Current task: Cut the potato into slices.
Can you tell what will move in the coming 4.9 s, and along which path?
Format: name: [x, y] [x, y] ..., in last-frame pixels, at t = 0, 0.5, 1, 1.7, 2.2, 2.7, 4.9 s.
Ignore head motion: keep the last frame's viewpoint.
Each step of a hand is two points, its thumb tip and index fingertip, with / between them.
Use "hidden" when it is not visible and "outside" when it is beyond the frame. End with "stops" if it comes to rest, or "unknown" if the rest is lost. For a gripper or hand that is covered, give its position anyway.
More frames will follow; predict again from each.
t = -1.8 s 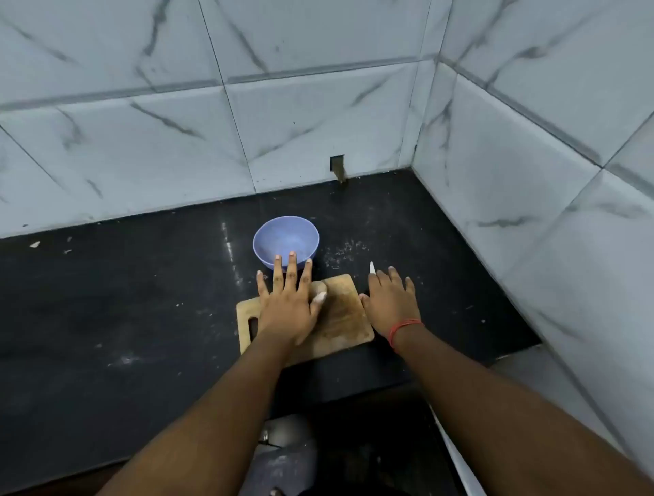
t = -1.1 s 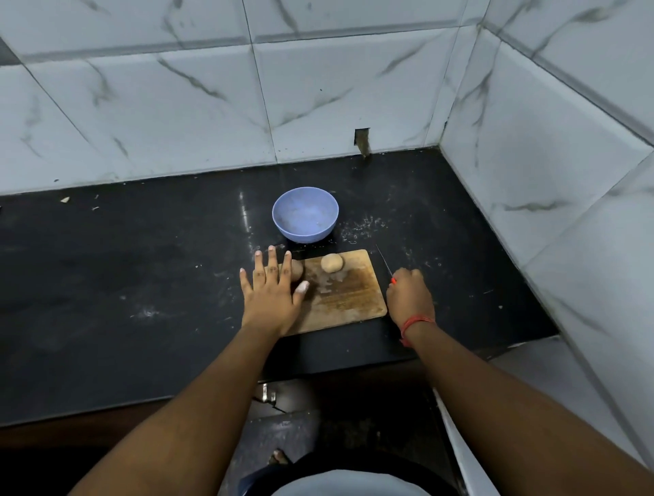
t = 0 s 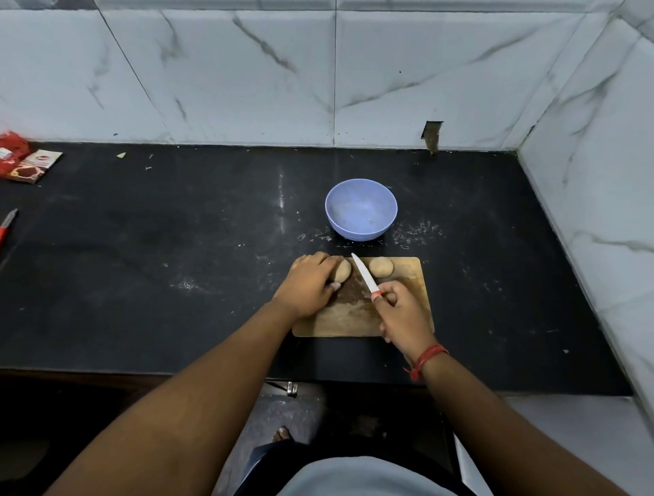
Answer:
red-handled kitchen knife: [374, 291] [364, 290] [358, 287] [367, 280] [361, 288] [352, 274] [348, 274]
left hand: [337, 285]/[341, 258] [339, 276]/[342, 262] [334, 275]/[328, 274] [335, 273]/[330, 272] stops
right hand: [376, 292]/[374, 294] [364, 298]/[363, 292] [354, 293]/[357, 301] [366, 278]/[360, 299] [358, 293]/[360, 300] [358, 302]/[355, 304] [346, 295]/[348, 298]

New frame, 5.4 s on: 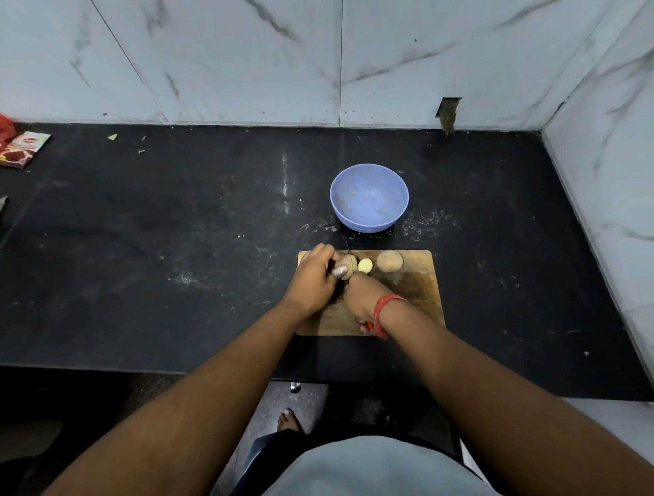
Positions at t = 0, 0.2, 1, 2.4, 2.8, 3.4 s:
red-handled kitchen knife: [353, 270] [361, 293] [357, 286] [346, 268] [346, 271] [375, 306]
right hand: [349, 290]/[355, 293] [364, 318]/[371, 323] [361, 305]/[360, 301] [345, 295]/[348, 292] [347, 296]/[356, 295] [377, 324]/[377, 319]

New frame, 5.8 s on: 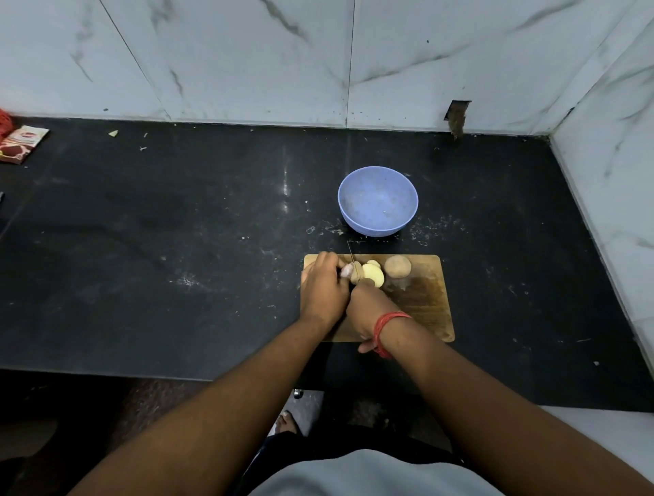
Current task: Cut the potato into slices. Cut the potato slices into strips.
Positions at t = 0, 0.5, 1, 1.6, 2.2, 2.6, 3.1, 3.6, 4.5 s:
red-handled kitchen knife: [357, 273] [359, 278] [379, 319] [368, 294] [360, 289] [360, 276] [349, 283] [371, 290] [366, 294]
small brown potato: [353, 272] [354, 273] [354, 273] [357, 276] [351, 285] [350, 290] [346, 298] [357, 303] [357, 305]
left hand: [346, 265]/[343, 273] [346, 266]/[341, 275] [347, 266]/[345, 274] [352, 275]/[357, 268] [343, 277]/[337, 283] [339, 284]/[335, 290] [344, 310]/[345, 291] [349, 330]/[354, 309] [362, 346]/[356, 305]
right hand: [351, 299]/[353, 296] [354, 303]/[359, 307] [383, 338]/[380, 339] [368, 319]/[372, 323] [354, 303]/[353, 306] [355, 288]/[357, 274] [349, 293]/[342, 283] [367, 303]/[369, 298] [366, 308]/[361, 289]

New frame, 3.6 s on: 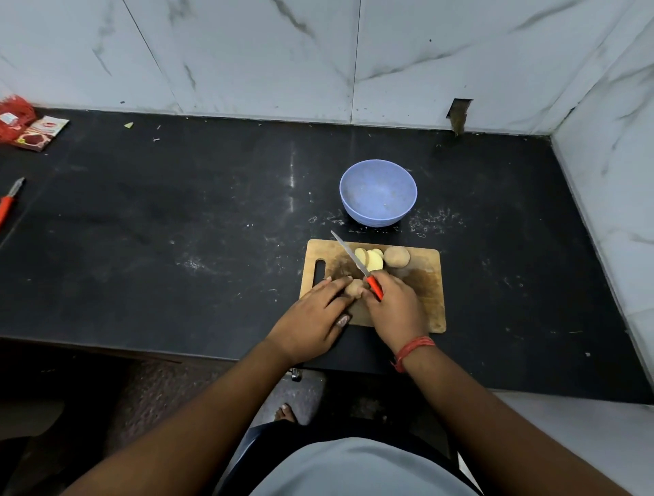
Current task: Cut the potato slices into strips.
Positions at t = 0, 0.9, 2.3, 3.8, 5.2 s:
red-handled kitchen knife: [368, 276] [364, 281] [359, 276] [366, 295] [364, 316]
left hand: [346, 314]/[351, 294] [358, 329]/[353, 290] [345, 317]/[349, 280] [336, 322]/[344, 284] [336, 318]/[342, 286]
right hand: [364, 288]/[366, 283] [363, 293]/[359, 275] [359, 288]/[354, 279] [363, 302]/[367, 306] [371, 348]/[379, 326]

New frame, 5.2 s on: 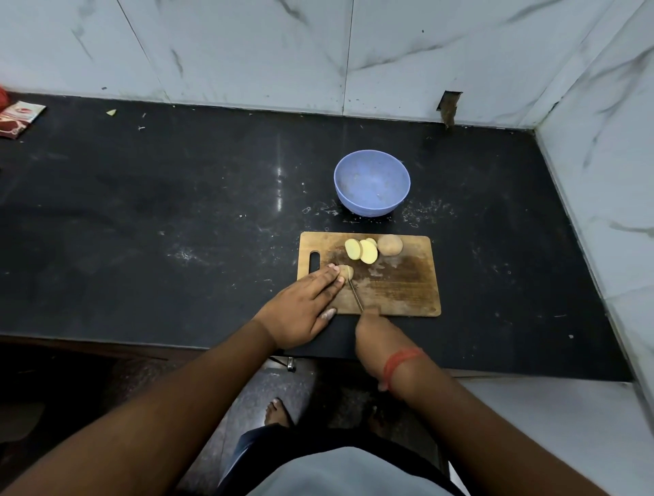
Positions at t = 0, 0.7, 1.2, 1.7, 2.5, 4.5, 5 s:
red-handled kitchen knife: [360, 304] [354, 293] [347, 285] [365, 314] [343, 291] [362, 297] [356, 294]
right hand: [368, 335]/[374, 314] [358, 318]/[360, 306] [348, 312]/[355, 298] [370, 338]/[370, 331] [348, 313]/[352, 307] [369, 314]/[368, 315] unknown

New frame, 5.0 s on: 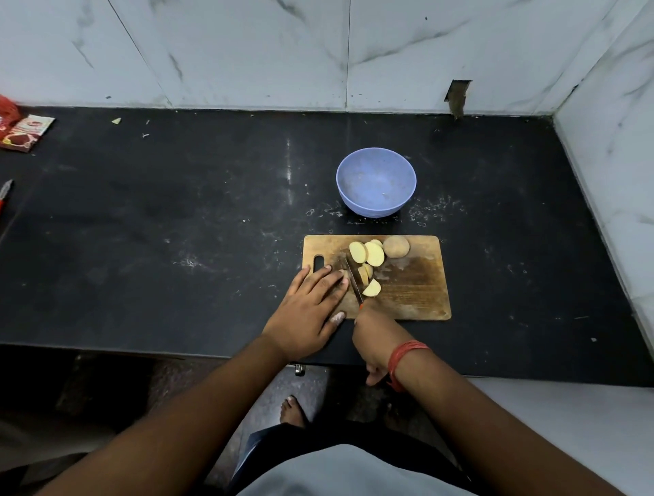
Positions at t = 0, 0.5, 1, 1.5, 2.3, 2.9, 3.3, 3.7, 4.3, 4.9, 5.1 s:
red-handled kitchen knife: [362, 299] [357, 297] [383, 299] [345, 264] [353, 268] [353, 270] [355, 266] [370, 295] [362, 297] [358, 290] [366, 310]
left hand: [341, 311]/[343, 279] [340, 308]/[344, 278] [340, 307]/[339, 270] [339, 310]/[341, 271] [341, 328]/[343, 289] [340, 324]/[342, 284] [342, 322]/[345, 283] [343, 322]/[345, 283] [341, 319]/[345, 284] [339, 311]/[345, 284] [339, 310]/[344, 284]

